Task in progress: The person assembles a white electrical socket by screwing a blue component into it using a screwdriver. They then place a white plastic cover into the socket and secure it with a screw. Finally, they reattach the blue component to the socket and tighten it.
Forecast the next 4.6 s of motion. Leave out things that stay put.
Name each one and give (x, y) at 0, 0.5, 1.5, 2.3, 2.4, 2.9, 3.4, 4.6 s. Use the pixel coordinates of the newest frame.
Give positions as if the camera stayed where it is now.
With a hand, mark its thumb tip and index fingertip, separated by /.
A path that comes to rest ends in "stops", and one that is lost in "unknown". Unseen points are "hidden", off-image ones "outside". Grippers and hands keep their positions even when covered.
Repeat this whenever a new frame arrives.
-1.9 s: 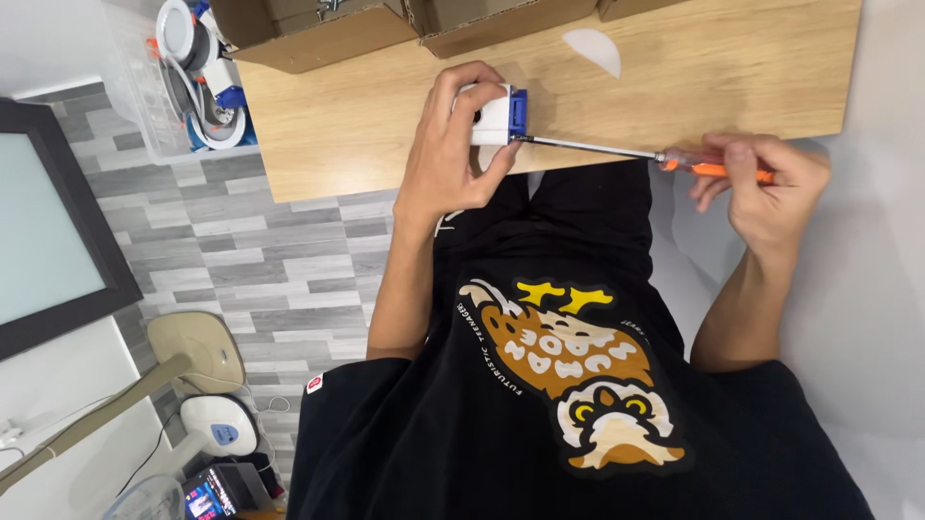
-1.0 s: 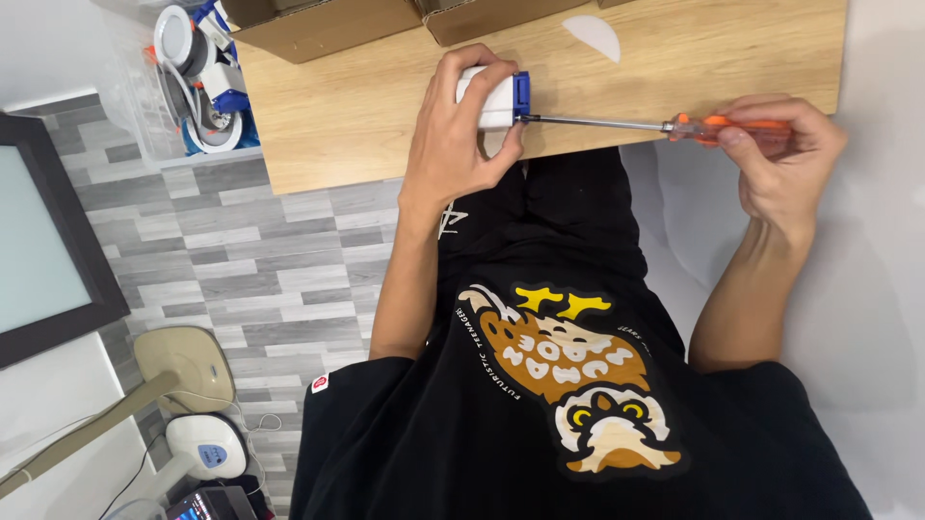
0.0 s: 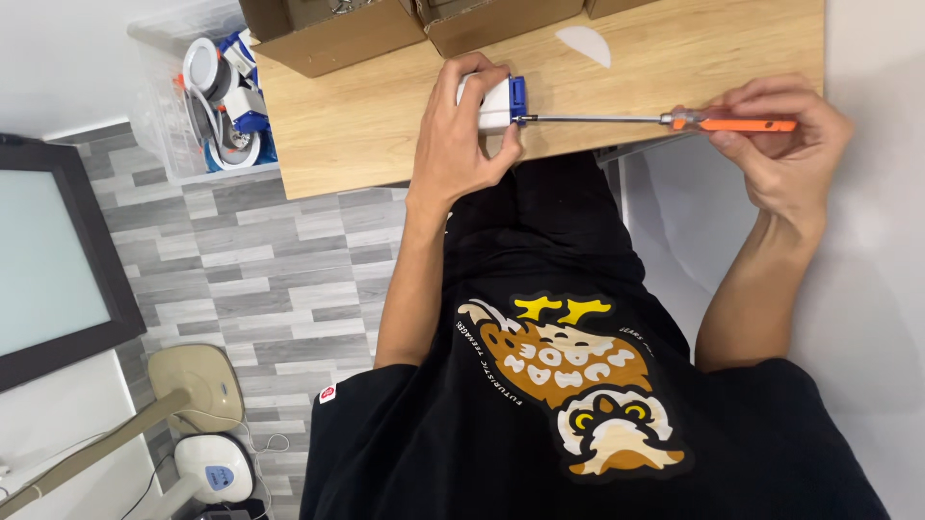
orange-handled screwdriver: (663, 120) (663, 121) (669, 118) (692, 114) (692, 104) (685, 114) (665, 128) (655, 137)
left hand: (513, 127)/(504, 72) (511, 127)/(501, 75) (518, 111)/(512, 87) (359, 17)/(350, 27) (442, 63)/(440, 67) (542, 137)/(510, 84) (536, 135)/(517, 109) (531, 135)/(520, 108)
right hand: (709, 132)/(742, 112) (717, 116)/(738, 100) (733, 132)/(734, 114) (766, 136)/(783, 110) (774, 122)/(786, 105) (776, 106)/(777, 104) (749, 114)/(754, 111) (725, 114)/(718, 124)

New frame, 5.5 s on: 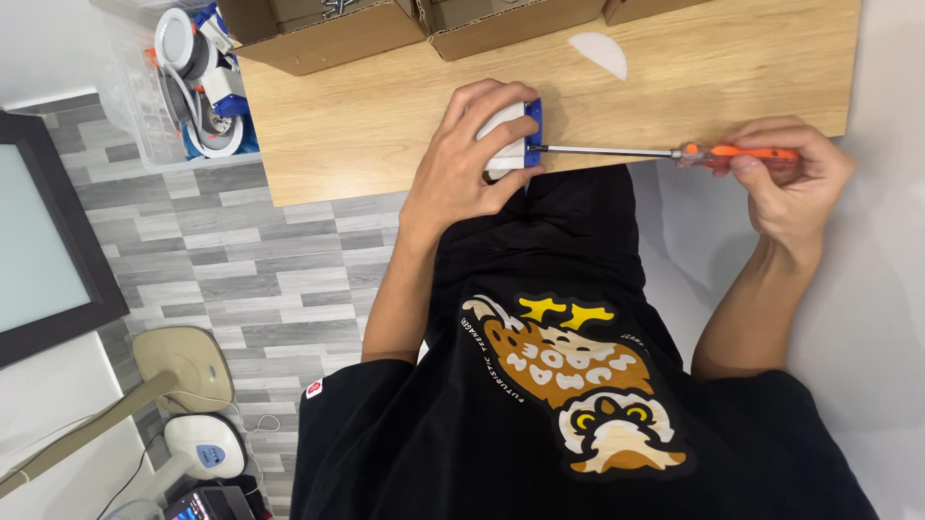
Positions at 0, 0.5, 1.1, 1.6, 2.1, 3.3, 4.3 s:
left hand: (545, 160)/(534, 131) (544, 162)/(533, 132) (543, 161)/(531, 132) (543, 161)/(530, 132) (544, 161)/(532, 131) (533, 155)/(532, 131) (524, 152)/(528, 134)
right hand: (732, 153)/(744, 145) (738, 141)/(734, 145) (759, 131)/(731, 145) (730, 163)/(747, 154) (735, 161)/(747, 151) (743, 143)/(741, 144) (729, 161)/(751, 151)

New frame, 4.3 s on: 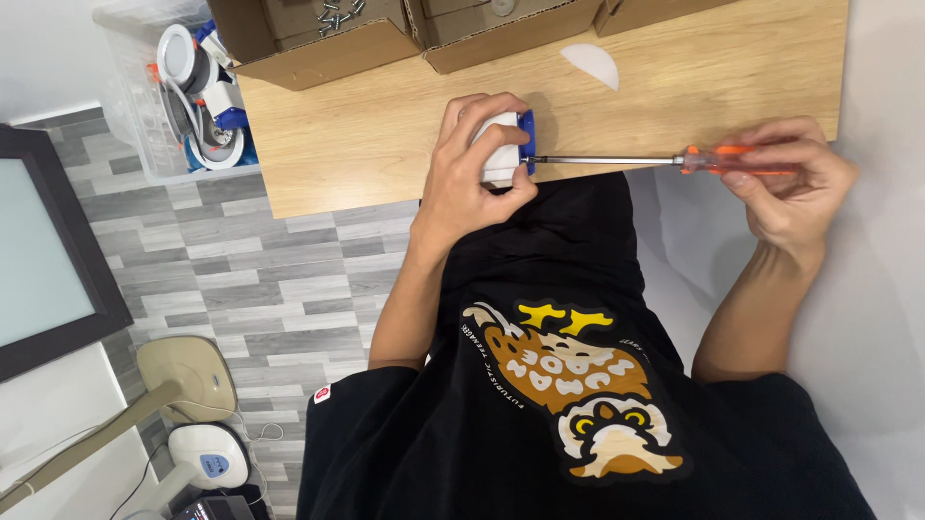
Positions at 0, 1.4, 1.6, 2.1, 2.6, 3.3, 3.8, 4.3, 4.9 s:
orange-handled screwdriver: (671, 160) (697, 137) (697, 139) (699, 127) (692, 157) (674, 158) (667, 161) stops
small metal screw: (526, 160) (380, 46) (326, 6) hidden hidden hidden hidden hidden hidden
left hand: (519, 163)/(523, 145) (377, 56)/(366, 50) (321, 4)/(312, 16) (533, 167)/(504, 100) (540, 167)/(521, 119) (528, 154)/(530, 134) (521, 155)/(537, 133) stops
right hand: (724, 168)/(744, 158) (771, 173)/(785, 149) (774, 170)/(787, 154) (792, 152)/(790, 136) (808, 157)/(802, 148) (781, 158)/(778, 150) (737, 166)/(743, 152) (723, 201)/(724, 156) (711, 175)/(739, 166)

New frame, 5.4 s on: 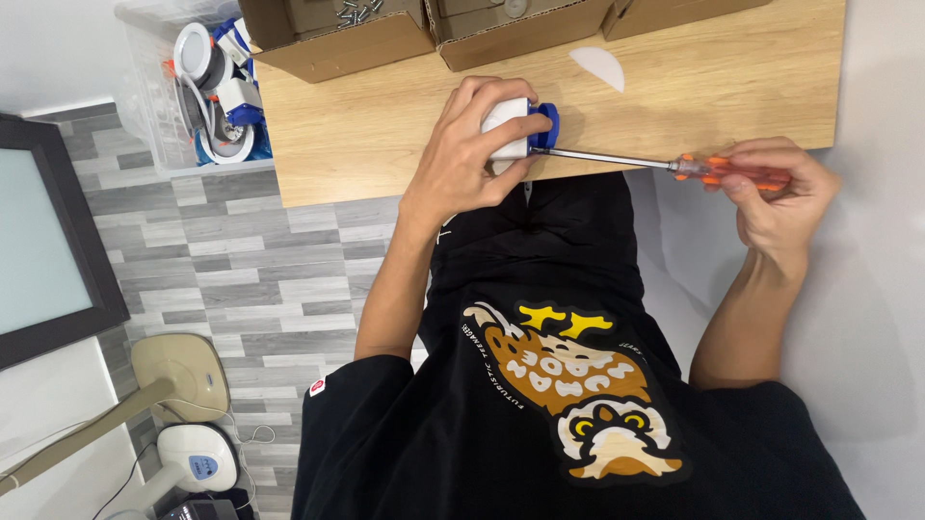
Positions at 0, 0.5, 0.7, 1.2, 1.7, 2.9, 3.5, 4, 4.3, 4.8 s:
right hand: (723, 174)/(737, 161) (735, 150)/(724, 163) (727, 167)/(734, 159) (743, 144)/(726, 151) (723, 176)/(758, 159) (731, 165)/(765, 137) (737, 152)/(735, 152) (752, 145)/(730, 149) (735, 165)/(752, 154) (743, 149)/(735, 150)

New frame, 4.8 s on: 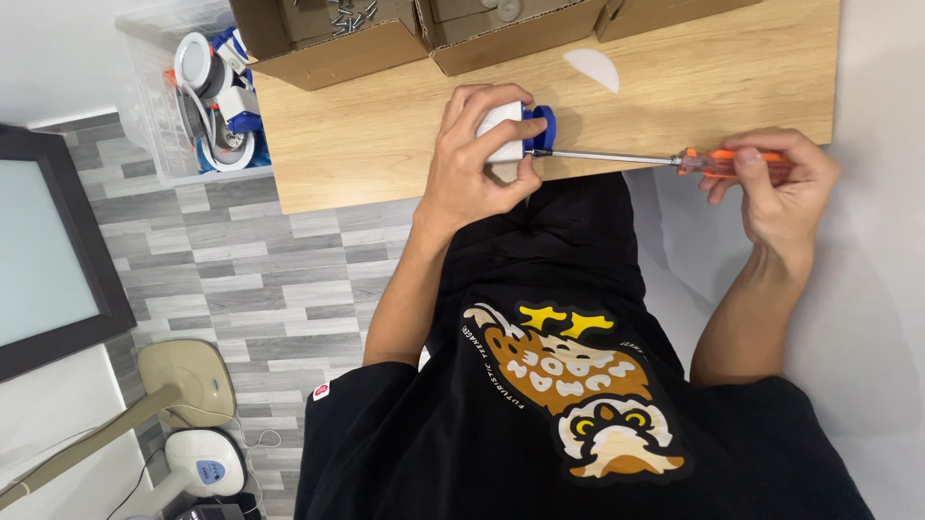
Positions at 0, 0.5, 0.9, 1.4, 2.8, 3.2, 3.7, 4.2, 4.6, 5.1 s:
orange-handled screwdriver: (668, 159) (679, 162) (686, 144) (703, 132) (681, 166) (675, 166) (668, 171) stops
left hand: (526, 153)/(541, 129) (539, 145)/(536, 122) (487, 112)/(485, 102) (348, 18)/(337, 35) (547, 162)/(529, 153) (546, 162)/(534, 149) (547, 161)/(545, 148) stops
right hand: (739, 147)/(732, 148) (763, 166)/(761, 161) (778, 175)/(767, 153) (774, 177)/(778, 154) (767, 165)/(773, 159) (762, 162)/(767, 157) (733, 165)/(733, 164) (719, 193)/(743, 178) (724, 176)/(735, 162) (738, 149)/(724, 155)

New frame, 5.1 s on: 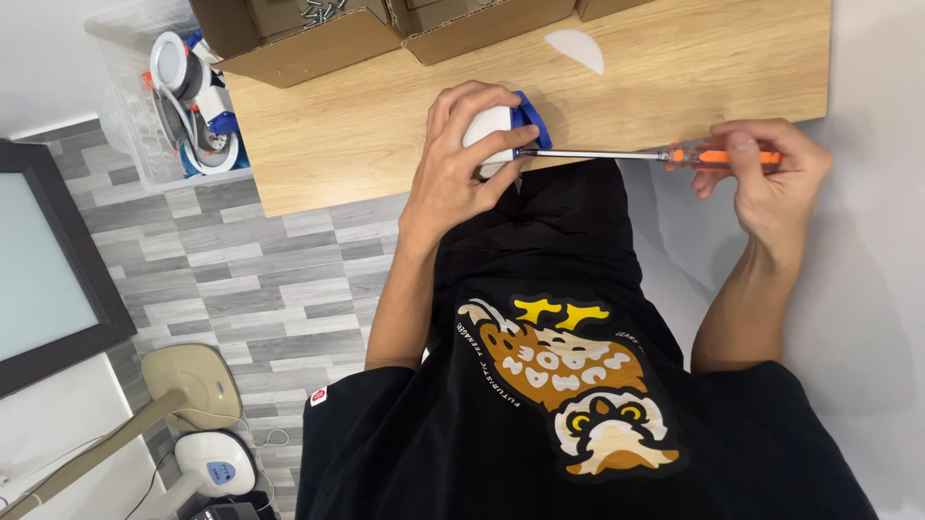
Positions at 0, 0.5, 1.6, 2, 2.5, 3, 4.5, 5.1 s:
left hand: (529, 149)/(534, 133) (531, 150)/(536, 134) (526, 150)/(531, 136) (530, 150)/(533, 137) (520, 153)/(533, 136) (515, 156)/(525, 136) (519, 156)/(525, 142) (516, 157)/(521, 151)
right hand: (732, 128)/(717, 135) (703, 166)/(742, 144) (721, 146)/(726, 140) (708, 171)/(737, 151) (721, 152)/(730, 145) (741, 129)/(723, 125) (712, 165)/(739, 172) (716, 167)/(748, 200)

